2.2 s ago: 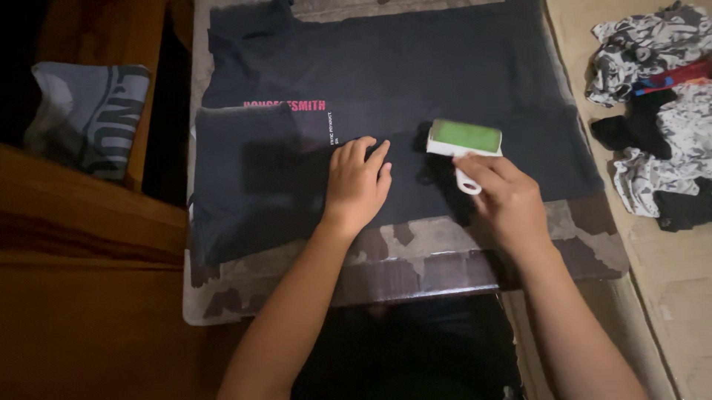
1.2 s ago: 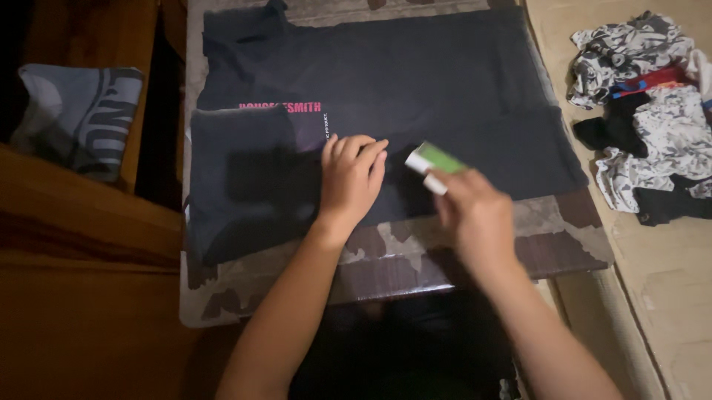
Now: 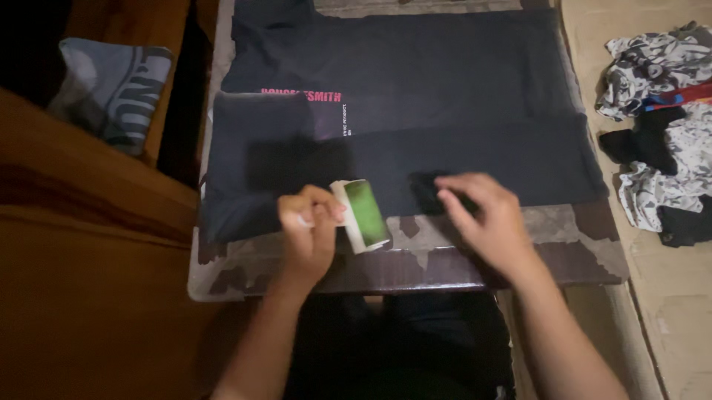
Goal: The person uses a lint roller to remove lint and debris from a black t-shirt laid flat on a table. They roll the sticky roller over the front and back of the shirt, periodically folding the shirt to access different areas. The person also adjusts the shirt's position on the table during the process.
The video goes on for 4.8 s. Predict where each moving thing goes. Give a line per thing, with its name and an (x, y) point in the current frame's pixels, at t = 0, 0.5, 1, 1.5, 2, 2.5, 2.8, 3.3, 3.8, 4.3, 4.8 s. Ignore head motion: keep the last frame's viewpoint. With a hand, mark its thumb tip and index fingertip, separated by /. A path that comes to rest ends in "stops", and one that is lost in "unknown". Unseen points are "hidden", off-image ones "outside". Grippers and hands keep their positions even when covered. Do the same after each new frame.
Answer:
green lint roller with white handle: (356, 216) (427, 181) (316, 208) (368, 180) (357, 181) (226, 245) (254, 219) (237, 234) (224, 234) (229, 229) (219, 249)
left hand: (326, 205)/(316, 210) (417, 176)/(401, 178) (280, 200)/(265, 199) (338, 172)/(332, 162) (320, 163)/(314, 162) (180, 252)/(164, 264) (226, 222)/(205, 233) (227, 245)/(188, 266) (228, 249)/(184, 273) (234, 252)/(191, 276) (229, 274)/(197, 304)
right hand: (444, 197)/(441, 183) (486, 170)/(500, 144) (490, 165)/(516, 133) (494, 164)/(508, 140) (499, 162)/(508, 141) (466, 168)/(467, 148) (338, 164)/(337, 145) (316, 153)/(307, 135) (313, 150)/(307, 125) (222, 145)/(211, 119) (214, 146)/(212, 112)

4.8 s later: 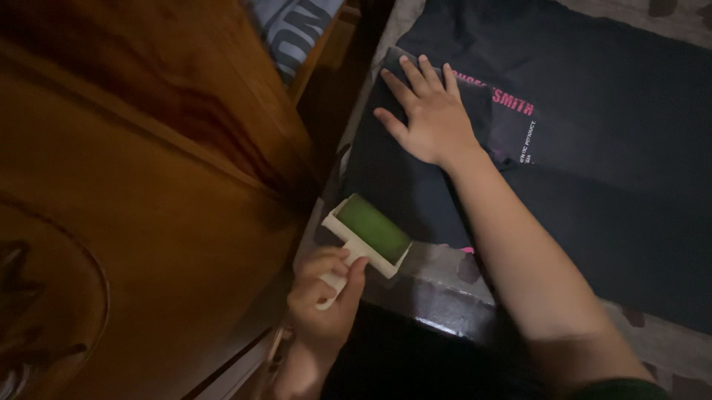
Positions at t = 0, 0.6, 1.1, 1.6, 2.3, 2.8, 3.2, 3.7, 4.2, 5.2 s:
green lint roller with white handle: (366, 237) (385, 211) (429, 104) (411, 143) (396, 154) (408, 125) (379, 226) (406, 147) (419, 97) (402, 127)
left hand: (365, 266)/(332, 288) (393, 231)/(360, 242) (426, 117)/(400, 116) (411, 158)/(391, 163) (399, 171)/(384, 184) (409, 143)/(391, 155) (380, 252)/(364, 268) (401, 166)/(396, 163) (414, 117)/(413, 110) (405, 146)/(399, 142)
right hand: (380, 114)/(388, 74) (469, 169)/(467, 146) (478, 179)/(481, 150) (483, 177)/(485, 146) (480, 177)/(480, 153) stops

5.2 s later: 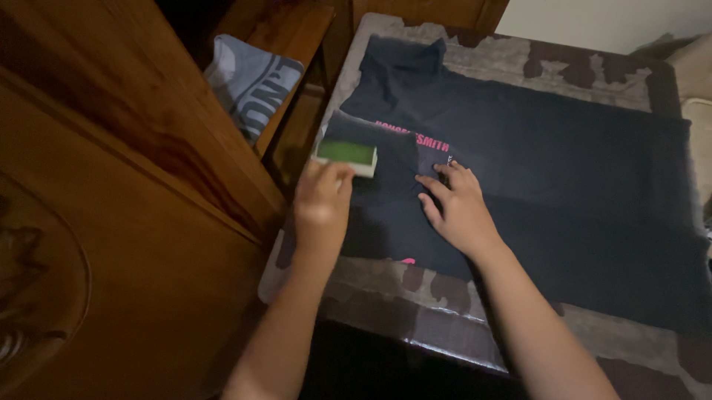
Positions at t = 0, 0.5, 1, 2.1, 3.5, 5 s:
green lint roller with white handle: (345, 159) (347, 147) (331, 213) (319, 192) (392, 162) (372, 207)
left hand: (349, 174)/(344, 171) (351, 160)/(346, 157) (338, 240)/(333, 234) (311, 204)/(304, 197) (387, 179)/(381, 172) (350, 215)/(342, 184)
right hand: (422, 197)/(420, 178) (423, 196)/(421, 176) (422, 196)/(420, 175) (425, 196)/(424, 176) (455, 178)/(454, 170) (528, 268)/(547, 240)

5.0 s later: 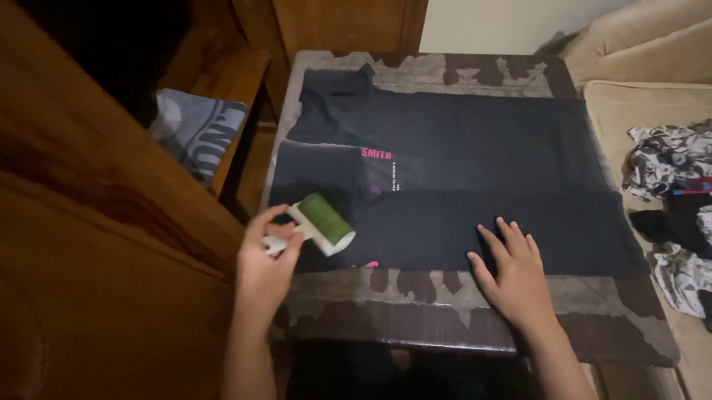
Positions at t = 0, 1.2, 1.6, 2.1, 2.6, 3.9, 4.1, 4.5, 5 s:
green lint roller with white handle: (318, 226) (398, 214) (306, 240) (377, 227) (388, 225) (408, 223) (408, 222) (405, 222) (387, 229)
left hand: (298, 237)/(286, 210) (373, 213)/(360, 174) (274, 239)/(251, 199) (349, 223)/(332, 185) (356, 221)/(342, 185) (375, 228)/(361, 203) (374, 226)/(359, 202) (370, 228)/(356, 203) (354, 233)/(338, 207)
right hand: (473, 255)/(485, 226) (476, 255)/(486, 228) (474, 255)/(485, 228) (472, 257)/(485, 227) (476, 256)/(489, 228) (495, 305)/(493, 287) (513, 337)/(510, 320) (503, 384)/(501, 365) (516, 325)/(505, 310)

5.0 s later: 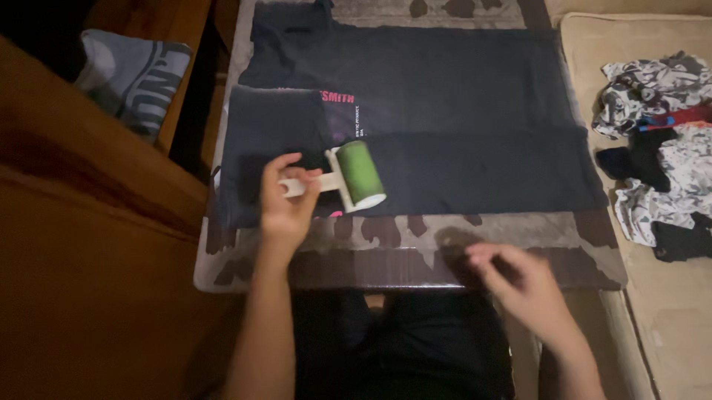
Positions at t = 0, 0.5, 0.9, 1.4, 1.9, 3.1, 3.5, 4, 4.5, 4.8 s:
green lint roller with white handle: (352, 178) (286, 210) (398, 174) (304, 186) (328, 183) (365, 190) (423, 166) (462, 133) (451, 125) (451, 125)
black t-shirt with pink lettering: (407, 121) (407, 121) (407, 121) (407, 121) (407, 121) (407, 121) (407, 121) (407, 121) (407, 121) (422, 114)
left hand: (317, 183)/(297, 156) (247, 215)/(224, 187) (367, 174)/(358, 149) (265, 186)/(248, 161) (294, 182)/(279, 158) (334, 219)/(321, 198) (431, 232)/(420, 197) (346, 205)/(348, 183) (237, 132)/(230, 119) (236, 98)/(225, 85)
right hand: (479, 265)/(468, 252) (494, 201)/(515, 172) (499, 201)/(522, 175) (516, 196)/(556, 169) (524, 193)/(566, 170) (404, 239)/(390, 228) (425, 201)/(418, 190) (470, 163)/(479, 150) (408, 127)/(413, 110) (325, 96)/(326, 83)

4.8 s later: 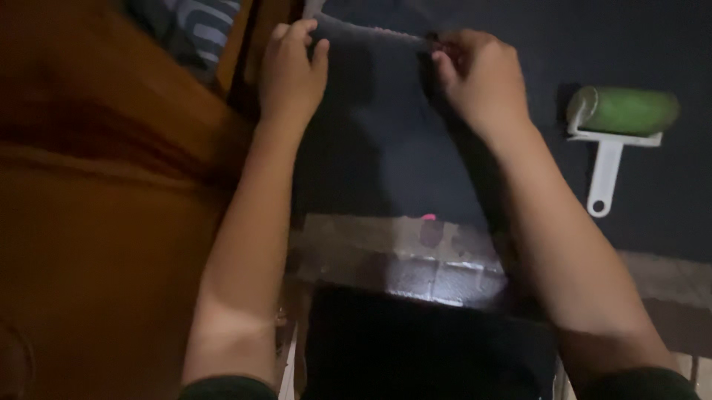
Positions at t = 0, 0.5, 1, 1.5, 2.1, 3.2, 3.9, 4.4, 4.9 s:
green lint roller with white handle: (617, 126) (617, 126) (617, 126) (617, 126) (617, 126) (617, 126) (617, 126) (617, 126) (600, 134)
black t-shirt with pink lettering: (540, 94) (527, 97) (537, 90) (515, 112) (519, 113) stops
left hand: (322, 41)/(311, 22) (330, 30)/(326, 20) (305, 53)/(303, 11) (298, 214)/(308, 202) (305, 191)/(320, 174) (379, 178)/(371, 148) (393, 185)/(357, 133) (426, 178)/(408, 139) (369, 183)/(355, 156)
right hand: (438, 57)/(443, 41) (429, 53)/(434, 44) (441, 91)/(435, 59) (414, 219)/(402, 201) (444, 180)/(413, 148) (433, 155)/(426, 129) (417, 172)/(419, 124) (573, 172)/(638, 149) (586, 179)/(609, 150)

